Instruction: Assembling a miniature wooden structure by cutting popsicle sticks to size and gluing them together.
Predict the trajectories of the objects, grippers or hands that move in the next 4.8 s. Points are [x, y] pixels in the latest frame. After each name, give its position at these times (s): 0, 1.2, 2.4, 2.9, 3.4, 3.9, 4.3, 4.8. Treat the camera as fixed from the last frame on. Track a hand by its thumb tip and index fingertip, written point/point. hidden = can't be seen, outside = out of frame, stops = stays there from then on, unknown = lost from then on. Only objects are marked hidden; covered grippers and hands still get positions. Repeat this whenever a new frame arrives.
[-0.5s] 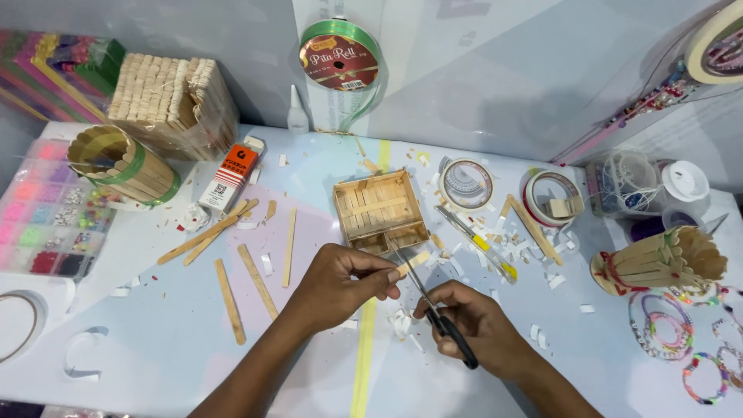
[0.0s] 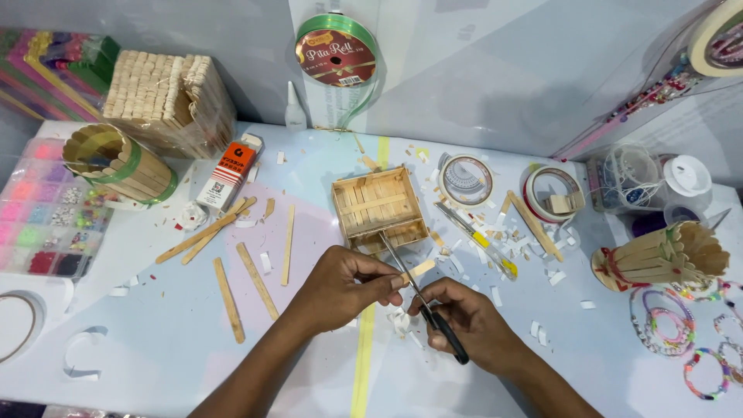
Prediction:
black-handled scissors: [427, 309] [426, 310] [461, 275] [458, 286] stops
short cut popsicle stick piece: [424, 268] [424, 271] [384, 206] hidden hidden hidden [364, 273] [371, 269]
cut popsicle stick piece: [401, 280] [401, 282] [331, 208] [273, 189] [330, 204] [386, 233] [382, 239] [377, 247]
left hand: [402, 282]/[405, 290] [403, 287]/[408, 287] [325, 212]/[332, 206] [261, 192]/[272, 183] [319, 212]/[319, 199] [370, 243]/[377, 228] [366, 246]/[383, 229] [370, 250]/[375, 245]
right hand: [427, 337]/[417, 308] [422, 341]/[420, 313] [480, 276]/[475, 284] [393, 204]/[392, 200] [422, 225]/[424, 221] [375, 271]/[369, 265] [374, 271]/[369, 264] [375, 269]/[372, 274]

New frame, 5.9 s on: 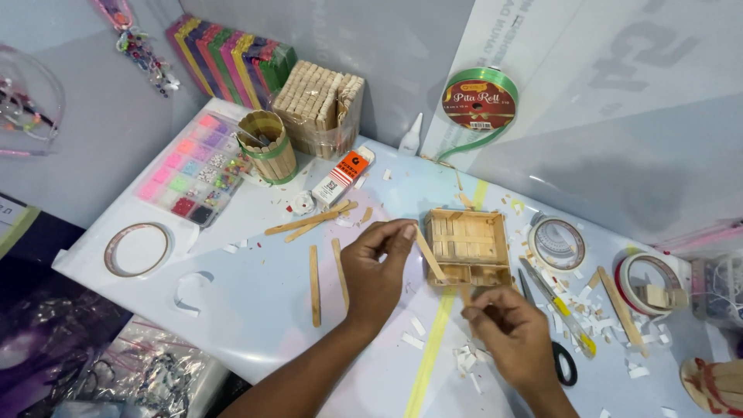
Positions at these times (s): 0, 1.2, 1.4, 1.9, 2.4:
short cut popsicle stick piece: [467, 298] [452, 318] [453, 316] [446, 314] [461, 305]
cut popsicle stick piece: [428, 254] [436, 304] stops
full-length popsicle stick: [315, 286] [309, 271] [312, 268] [387, 267] [439, 282]
left hand: [410, 229]/[415, 222] [310, 278]/[306, 242] [307, 273]/[307, 242] [383, 254]/[383, 234] [423, 290]/[436, 297]
right hand: [470, 314]/[469, 314] [457, 317]/[452, 319] [458, 314]/[454, 318] [450, 313]/[450, 315] [462, 308]/[462, 305]

